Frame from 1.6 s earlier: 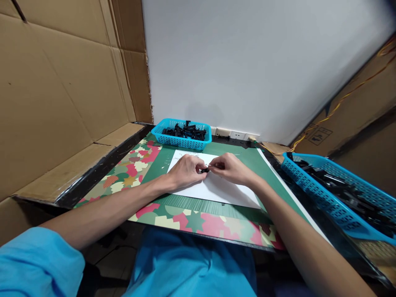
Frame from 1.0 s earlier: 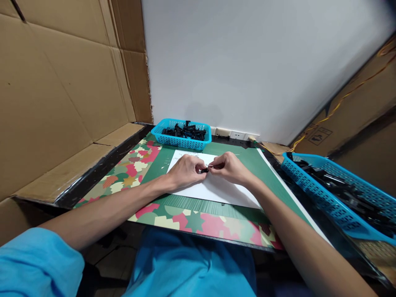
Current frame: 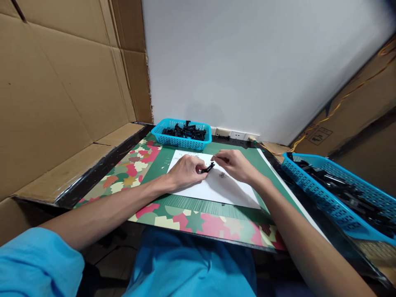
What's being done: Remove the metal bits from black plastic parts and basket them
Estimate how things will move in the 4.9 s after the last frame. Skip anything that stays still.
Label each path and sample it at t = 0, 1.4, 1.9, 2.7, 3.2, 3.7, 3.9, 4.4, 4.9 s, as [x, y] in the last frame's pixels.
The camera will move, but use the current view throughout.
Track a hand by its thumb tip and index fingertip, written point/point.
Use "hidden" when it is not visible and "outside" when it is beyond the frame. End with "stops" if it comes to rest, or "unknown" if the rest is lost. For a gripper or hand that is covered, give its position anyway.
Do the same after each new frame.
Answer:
black plastic part: [207, 169] [206, 171] [205, 171] [209, 153] [210, 154] [298, 143] [321, 157] hidden hidden
left hand: [205, 173]/[204, 175] [204, 174]/[199, 177] [204, 173]/[199, 176] [203, 156]/[206, 151] [203, 156]/[206, 151] [201, 156]/[206, 153] [195, 152]/[198, 146] [175, 132]/[177, 131] [181, 137]/[176, 132]
right hand: [215, 159]/[215, 166] [205, 157]/[209, 162] [205, 159]/[210, 164] [225, 146]/[222, 151] [219, 152]/[218, 156] [294, 142]/[299, 144] [314, 157]/[322, 153] [253, 152]/[248, 156] [235, 158]/[235, 163]

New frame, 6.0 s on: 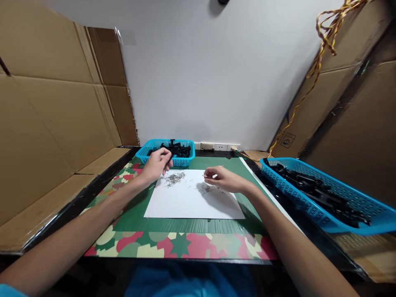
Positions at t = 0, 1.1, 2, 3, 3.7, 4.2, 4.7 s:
black plastic part: [168, 160] [184, 184] [181, 185] [184, 183] [183, 187] [186, 187] [193, 188]
left hand: [173, 153]/[171, 157] [192, 175]/[191, 182] [186, 170]/[190, 176] [188, 174]/[193, 174] [188, 171]/[194, 175] [186, 169]/[198, 184] [191, 192]/[188, 186]
right hand: [205, 180]/[210, 183] [191, 181]/[196, 182] [196, 183]/[195, 184] [194, 193]/[190, 195] [192, 190]/[182, 188] [195, 186]/[187, 189] [200, 188]/[195, 188]

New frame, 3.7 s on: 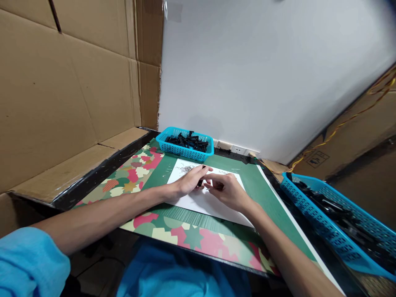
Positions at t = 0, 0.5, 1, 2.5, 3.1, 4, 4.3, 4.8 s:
black plastic part: [201, 181] [205, 182] [209, 183] [207, 182] [207, 182] [194, 162] [199, 163] [196, 160]
left hand: [211, 166]/[213, 172] [210, 164]/[217, 182] [208, 187]/[205, 181] [207, 185]/[205, 185] [207, 186]/[205, 187] [201, 162]/[199, 161] [199, 161]/[198, 159] [197, 159]/[197, 156]
right hand: [210, 185]/[200, 181] [214, 183]/[204, 183] [216, 186]/[210, 184] [211, 165]/[216, 170] [210, 167]/[214, 172] [213, 174]/[213, 177] [206, 181]/[205, 183] [209, 179]/[209, 184]

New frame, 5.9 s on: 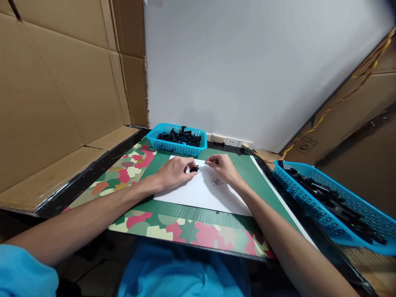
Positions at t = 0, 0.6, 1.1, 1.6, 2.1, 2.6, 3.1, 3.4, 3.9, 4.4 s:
left hand: [196, 173]/[195, 169] [199, 178]/[197, 176] [198, 177]/[196, 176] [198, 178]/[197, 177] [199, 177]/[197, 177] [198, 175]/[195, 176] [198, 177]/[199, 175] stops
right hand: [208, 162]/[206, 165] [205, 166]/[202, 169] [202, 166]/[203, 168] [205, 165]/[203, 168] [203, 165]/[202, 168] [204, 162]/[205, 172] [206, 162]/[206, 169] [206, 166]/[205, 169] [208, 166]/[206, 170] [207, 168]/[208, 173]

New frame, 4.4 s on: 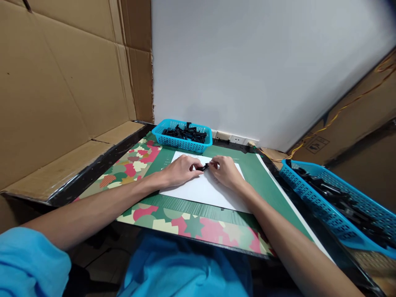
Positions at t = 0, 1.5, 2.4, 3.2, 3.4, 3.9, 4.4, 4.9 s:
black plastic part: [203, 167] [205, 169] [206, 168] [192, 127] [241, 125] hidden hidden hidden
left hand: [203, 172]/[204, 171] [205, 173]/[204, 173] [205, 172]/[204, 171] [200, 130]/[196, 128] [240, 127]/[233, 126] unknown
right hand: [212, 164]/[213, 170] [210, 153]/[210, 157] [212, 152]/[213, 154] [223, 158]/[219, 158] [217, 164]/[213, 168] [219, 168]/[213, 168] [220, 173]/[222, 173] [220, 173]/[220, 176]

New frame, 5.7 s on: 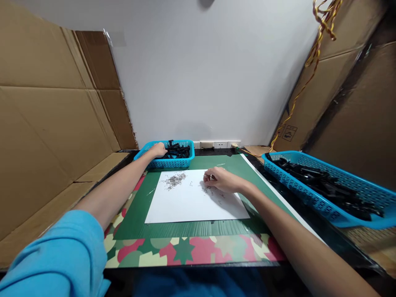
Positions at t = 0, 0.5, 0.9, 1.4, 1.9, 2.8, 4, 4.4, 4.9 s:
black plastic part: hidden [161, 142] [174, 158] [188, 183] [185, 183] [189, 184] [187, 177] [184, 175] [183, 175]
left hand: [173, 151]/[166, 150] [161, 137]/[159, 141] [170, 153]/[170, 158] [195, 177]/[197, 179] [194, 179]/[194, 184] [194, 173]/[193, 180] [185, 172]/[185, 164] [185, 167]/[188, 162] [186, 166]/[194, 162]
right hand: [207, 184]/[208, 186] [206, 181]/[206, 182] [205, 172]/[203, 176] [198, 174]/[199, 168] [195, 178]/[196, 172] [194, 176]/[194, 178] [186, 181]/[189, 184] [185, 183]/[189, 186] [190, 185]/[188, 188]

